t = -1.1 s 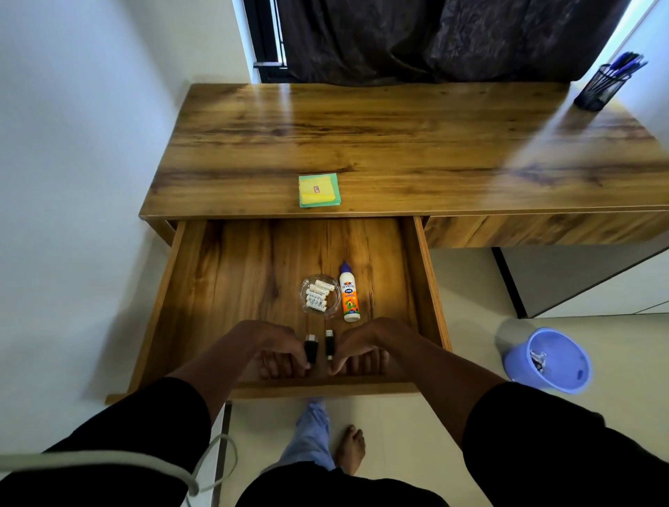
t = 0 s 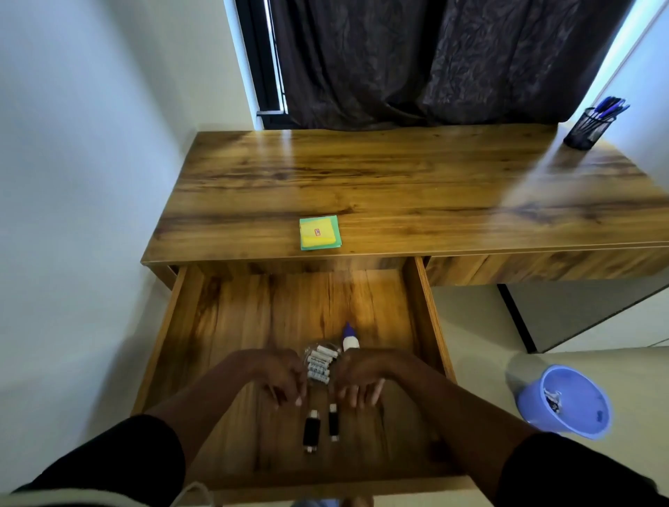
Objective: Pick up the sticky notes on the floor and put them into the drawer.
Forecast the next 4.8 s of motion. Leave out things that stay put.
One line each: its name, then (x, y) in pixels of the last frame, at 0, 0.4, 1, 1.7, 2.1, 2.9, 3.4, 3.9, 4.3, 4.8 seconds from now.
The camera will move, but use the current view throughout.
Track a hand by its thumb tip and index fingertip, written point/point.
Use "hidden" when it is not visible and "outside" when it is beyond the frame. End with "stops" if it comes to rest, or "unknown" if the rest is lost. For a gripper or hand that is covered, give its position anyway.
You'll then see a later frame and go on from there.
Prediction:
yellow and green sticky notes: (320, 232) (320, 232) (313, 238) (292, 266) (269, 332) (260, 410) (262, 403) stops
wooden desk drawer: (300, 376) (300, 376) (300, 376) (300, 376) (300, 376) (300, 376) (300, 376) (303, 363) (302, 363) (301, 331)
left hand: (296, 403)/(301, 398) (301, 252)/(300, 250) (299, 241)/(289, 243) (286, 273)/(280, 273) (260, 342)/(254, 335) (248, 421)/(233, 398) (282, 467)/(284, 448) (288, 500)/(293, 460) (288, 488)/(298, 449) (291, 420)/(303, 378)
right hand: (337, 390)/(342, 397) (332, 241)/(340, 235) (314, 236)/(330, 223) (295, 263)/(313, 248) (272, 334)/(290, 313) (267, 410)/(285, 384) (291, 443)/(298, 443) (315, 499)/(305, 463) (311, 489)/(300, 456) (312, 418)/(306, 395)

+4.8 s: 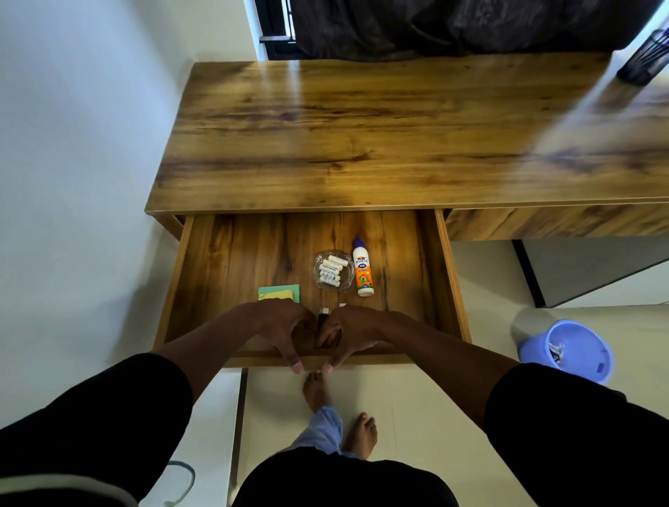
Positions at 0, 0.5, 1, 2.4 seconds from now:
wooden desk drawer: (313, 284) (310, 258) (309, 253) (309, 242)
left hand: (305, 370)/(315, 331) (307, 293)/(314, 218) (308, 259)/(307, 191) (317, 209)/(319, 209)
right hand: (325, 369)/(319, 347) (325, 294)/(326, 226) (324, 255)/(336, 194) (332, 218)/(340, 203)

